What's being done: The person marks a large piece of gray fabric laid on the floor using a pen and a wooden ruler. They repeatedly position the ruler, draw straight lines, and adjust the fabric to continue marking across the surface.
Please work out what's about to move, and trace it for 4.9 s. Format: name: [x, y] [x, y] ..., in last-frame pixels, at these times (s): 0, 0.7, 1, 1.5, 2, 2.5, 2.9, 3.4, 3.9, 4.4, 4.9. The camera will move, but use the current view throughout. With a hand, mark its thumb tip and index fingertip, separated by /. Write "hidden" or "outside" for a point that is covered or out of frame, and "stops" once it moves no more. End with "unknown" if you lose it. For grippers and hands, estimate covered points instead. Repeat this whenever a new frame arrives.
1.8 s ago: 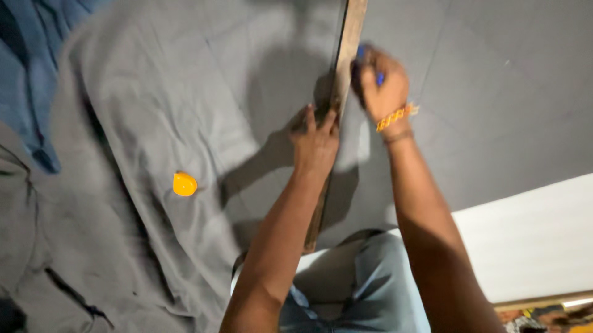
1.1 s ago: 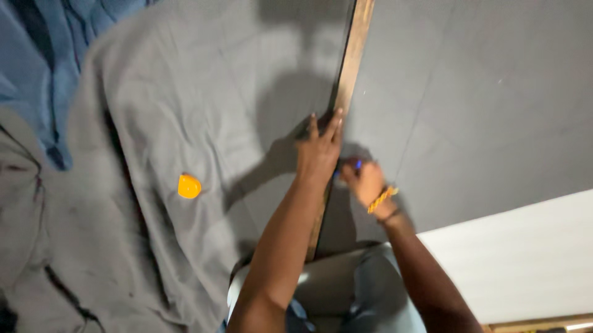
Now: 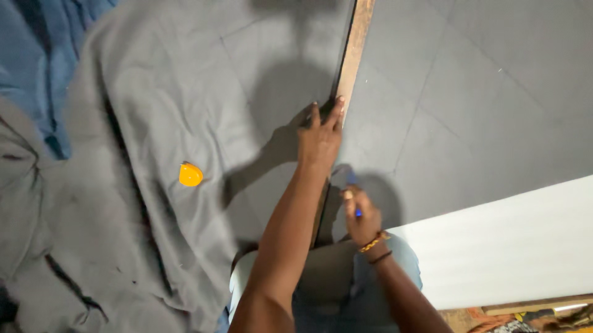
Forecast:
long wooden ruler: [342, 106] [339, 91] [274, 89] [276, 95] [279, 108] [277, 116] [281, 119] [282, 116] [281, 103] [280, 105] [278, 97]
blue pen: [355, 194] [331, 194] [336, 192] [353, 184] [357, 183] stops
left hand: [331, 131]/[338, 112] [327, 144]/[316, 127] [281, 138]/[264, 120] [277, 150]/[262, 130] [285, 173]/[261, 147] [275, 180]/[261, 161] [280, 181]/[264, 161] [280, 180]/[264, 160] [278, 178]/[264, 158] [278, 179]/[263, 159] [270, 129]/[279, 106]
right hand: [348, 198]/[347, 192] [307, 207]/[312, 190] [310, 199]/[325, 181] [337, 183]/[345, 171] stops

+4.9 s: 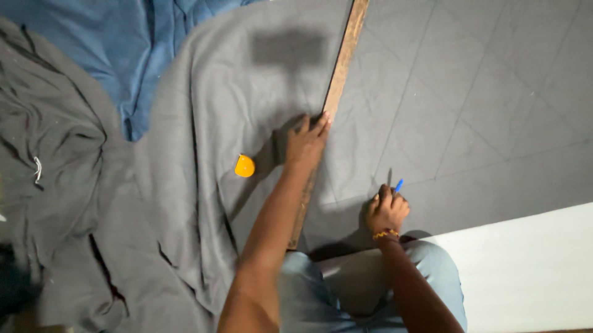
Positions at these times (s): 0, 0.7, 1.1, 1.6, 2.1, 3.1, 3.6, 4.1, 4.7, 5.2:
long wooden ruler: [330, 109] [332, 112] [332, 110] [331, 115] [331, 114] [325, 110] [348, 102] [357, 161] [358, 159] [364, 158]
blue pen: [395, 193] [378, 40] [369, 54] [345, 154] [373, 39] [342, 216] [430, 183] [462, 219] [474, 221] [484, 214]
left hand: [319, 137]/[329, 118] [321, 139]/[330, 120] [318, 141]/[330, 122] [317, 141]/[329, 123] [317, 141]/[329, 123] [331, 131]/[317, 108] [358, 90]/[331, 87] [377, 160]/[354, 164] [329, 132]/[307, 131] [336, 128]/[300, 122]
right hand: [376, 196]/[386, 183] [372, 30]/[374, 20] [361, 47]/[363, 40] [343, 147]/[342, 144] [366, 31]/[367, 23] [329, 224]/[336, 210] [397, 200]/[420, 179] [444, 232]/[450, 218] [453, 234]/[463, 217] [464, 228]/[475, 215]

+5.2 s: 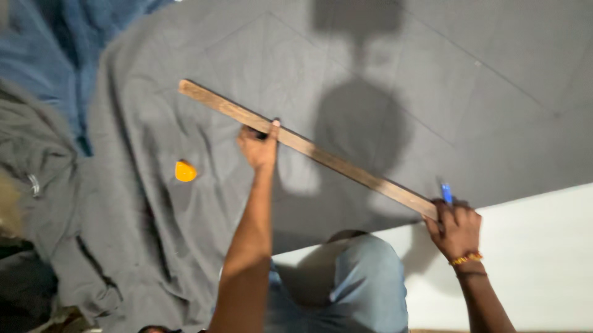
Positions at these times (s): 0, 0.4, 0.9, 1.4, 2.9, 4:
long wooden ruler: [310, 150] [316, 149] [304, 138] [300, 136] [295, 133] [306, 133]
blue pen: [448, 202] [456, 201] [450, 207] [427, 216] [424, 212] [431, 203]
left hand: [279, 122]/[244, 119] [282, 123]/[245, 119] [281, 114]/[248, 109] [275, 99]/[252, 95] [269, 100]/[233, 91] [275, 94]/[236, 87]
right hand: [427, 218]/[438, 204] [429, 216]/[441, 199] [426, 217]/[439, 202] [404, 227]/[413, 212] [401, 222]/[416, 209] [407, 212]/[419, 200]

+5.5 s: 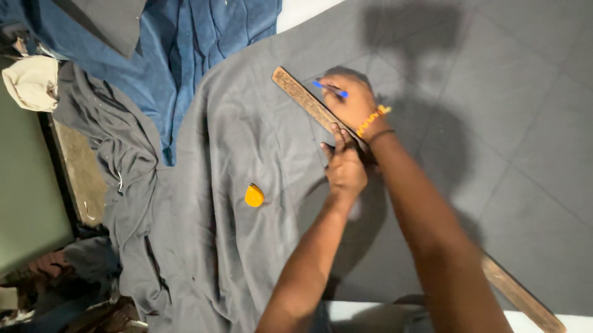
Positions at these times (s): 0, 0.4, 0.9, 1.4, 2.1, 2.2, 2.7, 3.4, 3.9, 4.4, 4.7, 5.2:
long wooden ruler: [403, 190] [404, 183] [371, 165] [380, 172] [396, 182] [381, 164] [371, 165] [393, 185] [404, 201] [380, 212] [375, 212] [360, 233]
blue pen: [330, 89] [310, 83] [450, 212] [430, 188] [357, 117] [409, 158] [546, 266] [541, 316] [567, 331] [526, 327] [521, 324] outside
left hand: [376, 164]/[345, 128] [371, 158]/[357, 129] [378, 171]/[341, 132] [379, 170]/[349, 133] [379, 161]/[351, 129] [381, 164]/[350, 129] [377, 168]/[340, 129] [353, 231]/[342, 217] [399, 186]/[346, 163] [362, 201]/[325, 173] [334, 184]/[302, 164] [323, 184]/[301, 170]
right hand: [324, 89]/[319, 78] [302, 81]/[299, 76] [442, 213]/[434, 201] [426, 198]/[430, 191] [348, 119]/[346, 113] [394, 159]/[391, 151] [511, 261]/[512, 250] [521, 321]/[519, 302] [526, 328]/[545, 315] outside/[510, 315] [483, 325]/[502, 314] outside

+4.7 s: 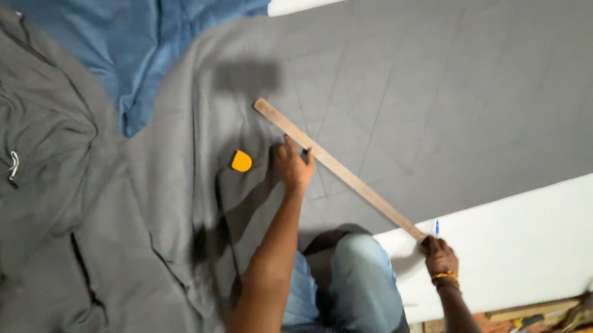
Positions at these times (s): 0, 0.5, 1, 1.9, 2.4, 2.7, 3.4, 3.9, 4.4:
long wooden ruler: [342, 172] [340, 186] [349, 187] [349, 185] [349, 187] [350, 187] [343, 190] [356, 189] [355, 188]
blue pen: [437, 235] [422, 263] [422, 264] [423, 263] [422, 263] [423, 263] [423, 262] [384, 191] [328, 163]
left hand: [314, 147]/[285, 131] [303, 149]/[281, 138] [303, 146]/[278, 133] [301, 146]/[271, 134] [301, 145]/[276, 133] [301, 145]/[275, 133] [329, 195]/[298, 165] [331, 195]/[301, 163] [332, 191]/[306, 160]
right hand: [417, 245]/[425, 234] [410, 273]/[414, 261] [409, 270]/[413, 260] [411, 273]/[415, 260] [409, 274]/[415, 261] [409, 275]/[415, 261] [410, 275]/[416, 260] [379, 195]/[376, 184] [323, 164]/[320, 157]

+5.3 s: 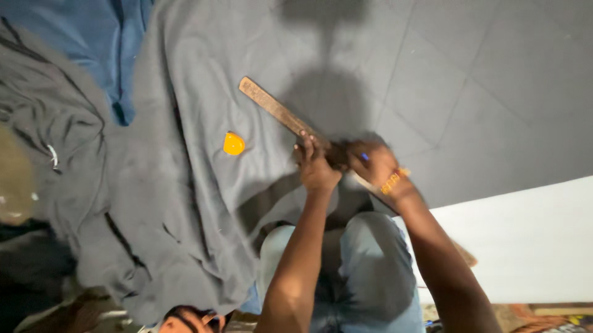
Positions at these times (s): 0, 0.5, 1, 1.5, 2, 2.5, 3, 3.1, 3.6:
long wooden ruler: [352, 170] [359, 163] [441, 136] outside outside outside outside stops
blue pen: [359, 155] [436, 209] [510, 277] [550, 300] [579, 273] [571, 251] [479, 263] [509, 255] outside
left hand: [343, 163]/[313, 133] [287, 182]/[278, 169] [277, 266]/[263, 251] [293, 269]/[272, 250] [281, 272]/[265, 255] [303, 274]/[282, 256] [316, 282]/[305, 264] [305, 268]/[296, 254] [352, 82]/[341, 69]
right hand: [352, 156]/[350, 150] [413, 222]/[427, 203] [477, 272]/[497, 268] [538, 276]/[557, 287] [584, 248]/[585, 263] [550, 246]/[579, 242] [473, 254]/[481, 255] [497, 246]/[501, 247] outside

